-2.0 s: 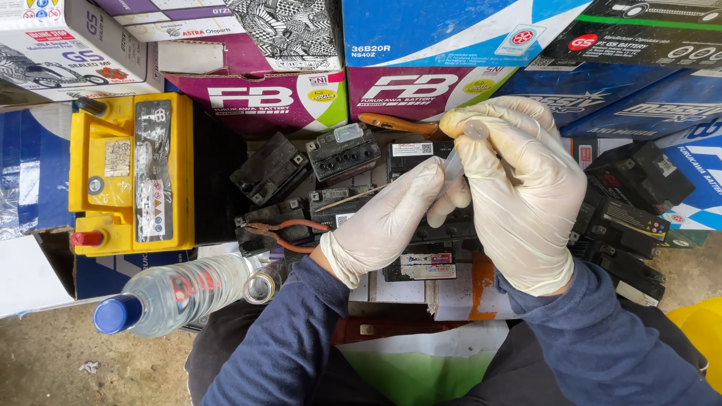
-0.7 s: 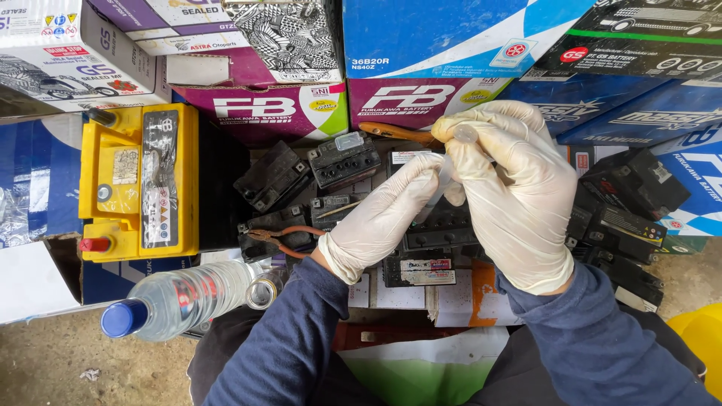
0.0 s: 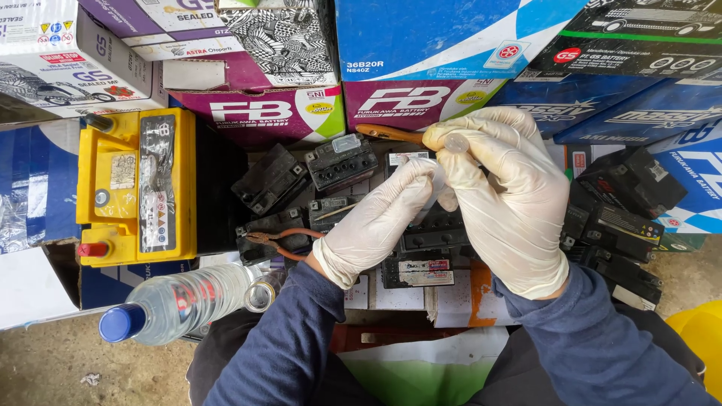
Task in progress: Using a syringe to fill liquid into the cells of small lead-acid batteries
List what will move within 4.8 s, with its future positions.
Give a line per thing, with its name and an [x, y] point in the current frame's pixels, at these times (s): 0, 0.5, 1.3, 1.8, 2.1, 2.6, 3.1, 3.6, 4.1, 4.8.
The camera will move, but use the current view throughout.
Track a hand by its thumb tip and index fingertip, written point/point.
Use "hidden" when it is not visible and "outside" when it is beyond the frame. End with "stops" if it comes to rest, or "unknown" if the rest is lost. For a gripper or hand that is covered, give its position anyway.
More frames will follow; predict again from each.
clear plastic syringe with needle: [439, 178] [438, 183] [446, 175] [447, 170] [449, 172] [448, 178] [446, 181] [476, 204] [432, 356] [304, 373]
left hand: [426, 186]/[448, 181] [426, 190]/[444, 195] [427, 193]/[449, 185] [428, 191]/[447, 181] [430, 188]/[457, 186] [430, 193]/[447, 206] [431, 196]/[449, 205] [444, 217]/[477, 213] [401, 365]/[424, 330] outside/[299, 378]
right hand: [448, 138]/[437, 135] [448, 144]/[438, 140] [460, 133]/[447, 132] [465, 126]/[452, 120] [466, 128]/[454, 125] [461, 138]/[449, 135] [461, 141]/[446, 137] [497, 196]/[484, 160] [479, 385]/[398, 278] outside/[318, 339]

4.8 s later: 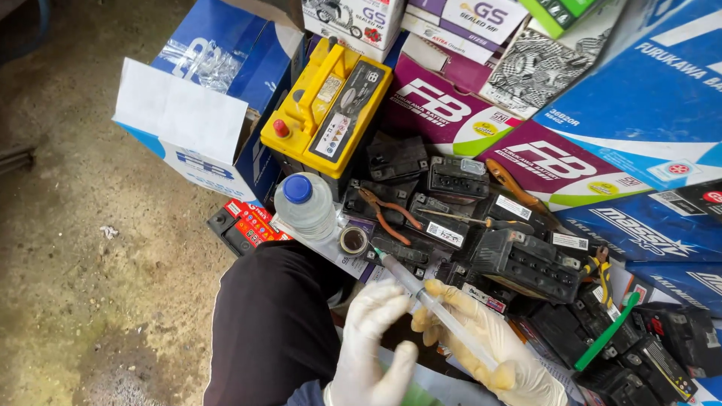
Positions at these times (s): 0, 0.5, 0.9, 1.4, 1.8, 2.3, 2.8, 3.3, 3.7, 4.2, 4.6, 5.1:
clear plastic syringe with needle: [426, 299] [412, 304] [415, 302] [407, 294] [406, 290] [405, 287] [403, 285] [403, 282] [403, 281] [400, 277] stops
left hand: [409, 341]/[407, 304] [386, 287]/[409, 275] [385, 282]/[404, 271] [385, 280]/[405, 271] [385, 276]/[407, 270] [385, 276]/[406, 268] [384, 276]/[403, 266] stops
right hand: [508, 377]/[425, 287] [486, 368]/[415, 293] [434, 299]/[411, 290] [466, 339]/[408, 283] [461, 327]/[413, 282] [459, 325]/[418, 282] [452, 318]/[417, 281] [443, 312]/[415, 280] [441, 304]/[415, 277] [435, 304]/[408, 273] [431, 302]/[400, 273] [417, 294]/[402, 277]

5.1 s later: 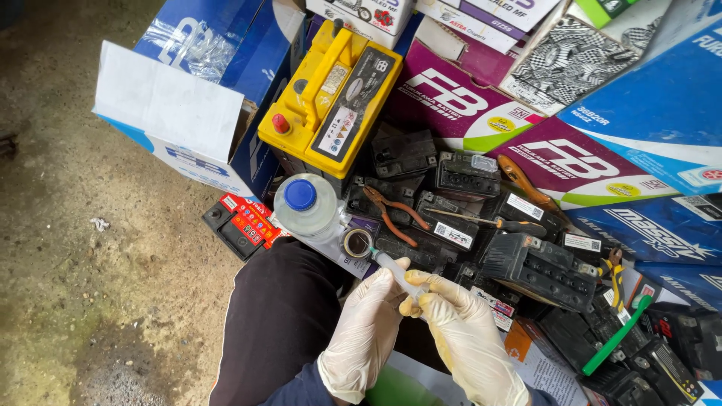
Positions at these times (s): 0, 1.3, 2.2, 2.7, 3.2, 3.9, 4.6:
clear plastic syringe with needle: [403, 277] [651, 239] [604, 230] [594, 234] [593, 236] [603, 235] [615, 231]
left hand: [387, 274]/[410, 263] [615, 253]/[622, 240] [583, 246]/[586, 237] [587, 225]/[580, 244] [595, 229]/[579, 248] [630, 215]/[601, 251] [635, 209]/[607, 248]
right hand: [426, 298]/[410, 278] [695, 228]/[672, 193] [631, 220]/[621, 195] [620, 220]/[605, 202] [612, 226]/[599, 202] [621, 217]/[604, 198] [638, 206]/[620, 194]

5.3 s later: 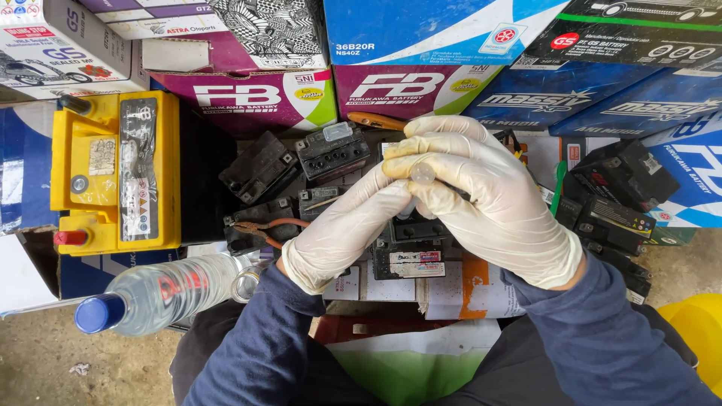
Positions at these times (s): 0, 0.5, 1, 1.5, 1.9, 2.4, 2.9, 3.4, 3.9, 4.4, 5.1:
clear plastic syringe with needle: [411, 201] [410, 208] [414, 193] [420, 186] [426, 181] [429, 181] [426, 178] [426, 181] [461, 262] [385, 372] [315, 365]
left hand: [404, 188]/[431, 174] [405, 196]/[432, 176] [411, 180]/[429, 165] [412, 183]/[437, 166] [417, 183]/[438, 177] [418, 183]/[437, 180] [423, 180]/[434, 192] [414, 181]/[431, 179] [435, 271]/[462, 226] outside/[384, 380] [287, 347]/[311, 307]
right hand: [413, 179]/[389, 162] [410, 192]/[386, 177] [415, 164]/[398, 157] [429, 147]/[408, 143] [437, 144]/[416, 135] [442, 140]/[419, 132] [435, 145]/[411, 140] [439, 149]/[414, 138] [534, 350]/[490, 174] [427, 361]/[390, 312] outside/[312, 362]

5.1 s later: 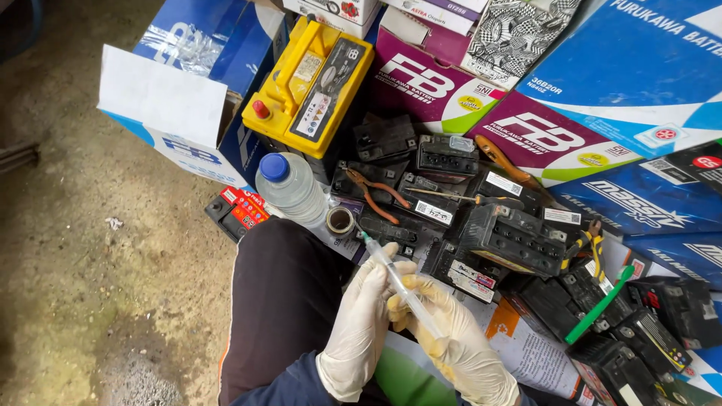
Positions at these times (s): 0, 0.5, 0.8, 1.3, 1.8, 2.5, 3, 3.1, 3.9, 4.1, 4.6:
clear plastic syringe with needle: [400, 286] [404, 281] [390, 280] [378, 265] [378, 259] [613, 237] [585, 196] [584, 192] [554, 195] [547, 193] [542, 194]
left hand: [375, 266]/[397, 250] [382, 262]/[405, 260] [379, 266]/[403, 265] [369, 258]/[394, 256] [370, 255]/[394, 252] [544, 246]/[555, 239] [572, 218]/[584, 211] [569, 214]/[575, 214] [543, 210]/[548, 211] [540, 206]/[551, 208] [533, 207]/[540, 213]
right hand: [443, 346]/[401, 282] [456, 323]/[402, 269] [436, 317]/[395, 277] [409, 292]/[395, 266] [403, 282]/[398, 266] [665, 240]/[669, 214] [612, 189]/[607, 163] [609, 187]/[603, 159] [573, 187]/[563, 173] [560, 186]/[556, 169] [554, 183]/[552, 172]

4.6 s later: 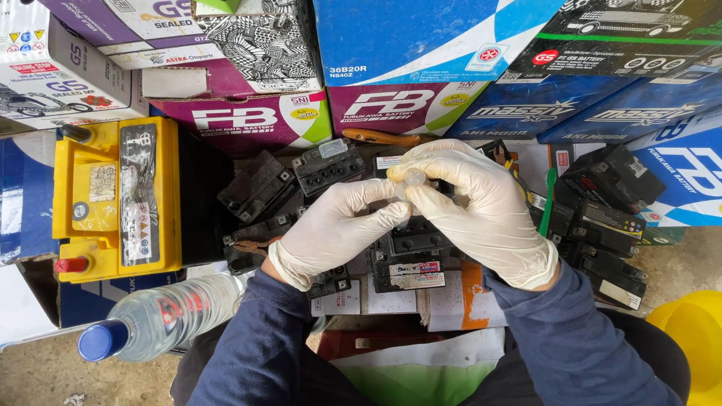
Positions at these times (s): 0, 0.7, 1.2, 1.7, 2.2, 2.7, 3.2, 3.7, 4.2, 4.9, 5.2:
clear plastic syringe with needle: [406, 195] [407, 197] [408, 192] [407, 190] [411, 183] [418, 173] [413, 167] [419, 168] [421, 168] [433, 388] [362, 398]
left hand: [407, 210]/[421, 206] [404, 178]/[433, 167] [402, 163]/[417, 208] [405, 160]/[414, 208] [405, 162]/[415, 214] [408, 163]/[415, 217] [399, 169]/[422, 184] [406, 174]/[446, 182] [410, 184]/[438, 180] [411, 393]/[428, 349] outside/[335, 371]
right hand: [406, 182]/[397, 173] [409, 173]/[394, 157] [413, 167]/[396, 155] [412, 159]/[403, 149] [417, 146]/[404, 145] [428, 134]/[410, 131] [424, 121]/[405, 118] [427, 117]/[415, 122] [433, 135]/[420, 106] outside/[418, 300] outside/[355, 342]

